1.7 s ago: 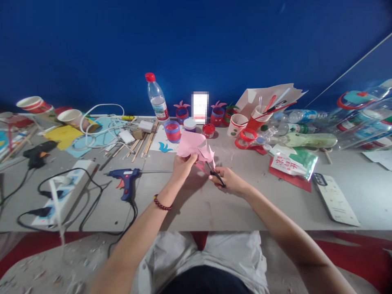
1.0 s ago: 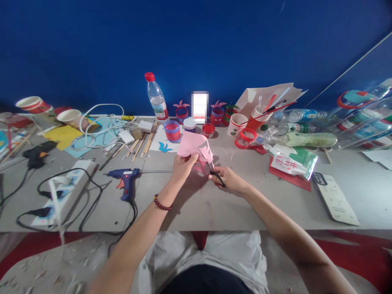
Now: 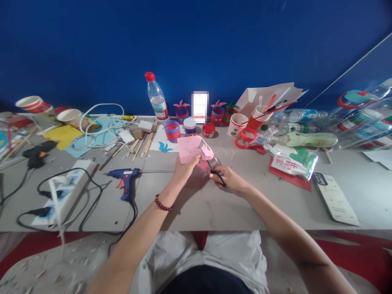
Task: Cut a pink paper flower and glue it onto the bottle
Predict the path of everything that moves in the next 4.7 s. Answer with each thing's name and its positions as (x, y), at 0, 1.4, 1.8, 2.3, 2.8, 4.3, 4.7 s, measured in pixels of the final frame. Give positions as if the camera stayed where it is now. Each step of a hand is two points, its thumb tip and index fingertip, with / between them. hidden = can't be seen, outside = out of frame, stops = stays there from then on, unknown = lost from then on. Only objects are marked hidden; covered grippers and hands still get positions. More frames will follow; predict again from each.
pink paper sheet: (192, 148) (193, 147) (195, 144) (197, 145) (200, 148) stops
left hand: (200, 154)/(198, 157) (198, 153)/(196, 161) (195, 151)/(194, 157) (199, 155)/(199, 163) stops
right hand: (207, 176)/(218, 179) (207, 176)/(216, 179) (207, 176)/(216, 180) (207, 177)/(210, 179) (207, 177)/(208, 178) (208, 177)/(211, 179) (207, 177)/(211, 180)

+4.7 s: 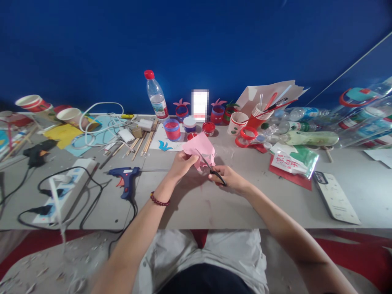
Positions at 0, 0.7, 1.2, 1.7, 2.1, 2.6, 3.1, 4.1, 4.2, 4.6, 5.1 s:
pink paper sheet: (200, 147) (200, 147) (200, 147) (201, 147) (198, 150) (199, 152) (204, 156) (205, 157) stops
left hand: (200, 157)/(198, 163) (200, 157)/(198, 163) (201, 156)/(199, 163) (199, 152)/(197, 163) (195, 150)/(193, 157) (194, 150)/(194, 157) (199, 155)/(196, 163) stops

